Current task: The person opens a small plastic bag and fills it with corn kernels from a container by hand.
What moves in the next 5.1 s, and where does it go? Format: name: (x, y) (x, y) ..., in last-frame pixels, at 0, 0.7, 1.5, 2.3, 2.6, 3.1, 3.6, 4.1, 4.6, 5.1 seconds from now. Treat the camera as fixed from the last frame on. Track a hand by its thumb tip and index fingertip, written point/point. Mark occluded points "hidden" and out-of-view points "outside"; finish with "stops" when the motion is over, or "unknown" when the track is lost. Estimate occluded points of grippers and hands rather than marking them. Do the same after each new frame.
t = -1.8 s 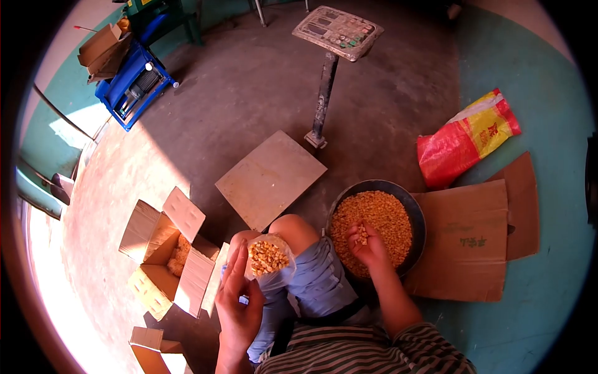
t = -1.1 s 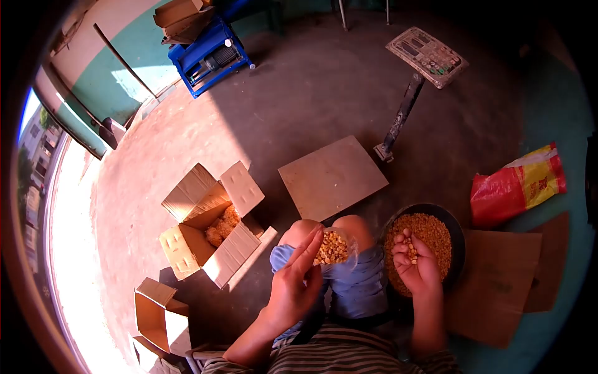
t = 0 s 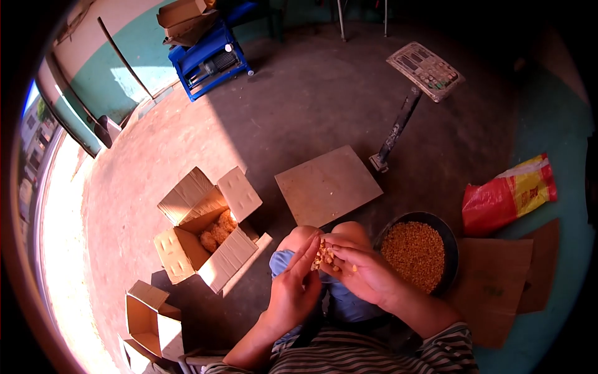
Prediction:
small clear plastic bag of corn: (323, 256) (324, 253) (338, 249) (334, 251) (336, 252) (338, 251) (339, 251) (340, 252) (339, 252) (335, 251)
handful of corn kernels: hidden hidden hidden hidden hidden (386, 254) (389, 261) (394, 264) (402, 264) (403, 257)
left hand: (311, 274)/(318, 238) (316, 272)/(321, 239) (311, 275)/(328, 265) (311, 271)/(319, 242) (314, 271)/(321, 242) (314, 275)/(323, 241) stops
right hand: (337, 248)/(326, 240) (348, 237)/(329, 239) (421, 241)/(419, 237) (387, 234)/(392, 229) (386, 239)/(387, 237) (384, 249)/(383, 250) (400, 252)/(389, 247) (402, 253)/(396, 249) (409, 251)/(407, 250) (409, 241)/(407, 241)

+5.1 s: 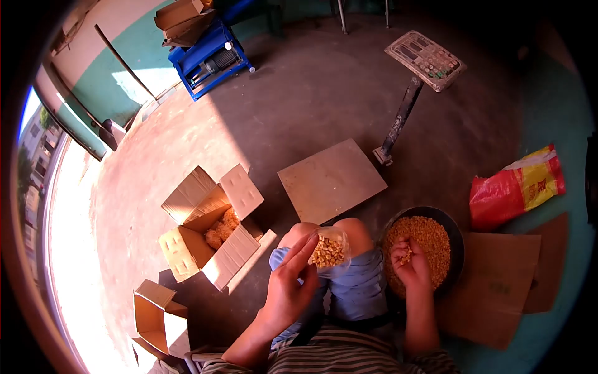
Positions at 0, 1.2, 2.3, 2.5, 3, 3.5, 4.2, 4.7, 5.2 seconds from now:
small clear plastic bag of corn: (329, 250) (316, 252) (326, 247) (330, 247) (331, 248) (333, 248) (332, 248) (330, 248) (324, 247)
handful of corn kernels: (405, 254) (316, 250) hidden hidden hidden hidden hidden hidden hidden
left hand: (308, 269)/(316, 236) (305, 262)/(303, 229) (303, 260)/(303, 229) (305, 260)/(304, 227) (303, 265)/(307, 231) stops
right hand: (411, 237)/(409, 238) (355, 222)/(324, 236) (419, 232)/(415, 227) (417, 244)/(420, 239) (388, 239)/(389, 235) (386, 248)/(385, 250) (402, 253)/(394, 248) (411, 247)/(408, 244) (411, 251)/(408, 248)

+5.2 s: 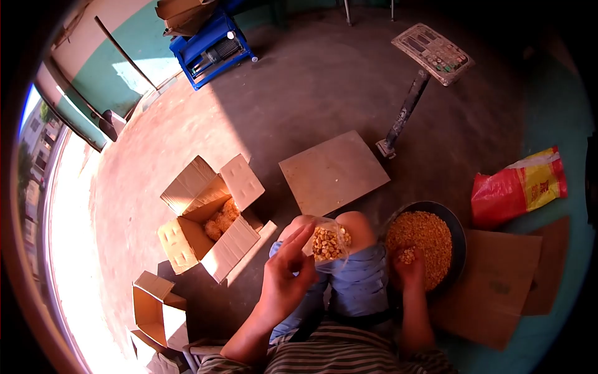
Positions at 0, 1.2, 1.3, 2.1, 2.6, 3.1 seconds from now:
handful of corn kernels: (407, 255) (372, 238) (347, 239) (325, 239) hidden hidden
right hand: (414, 247)/(410, 243) (378, 212)/(373, 222) (354, 214)/(347, 223) (343, 219)/(328, 221) (349, 223)/(322, 224) (364, 230)/(348, 214)

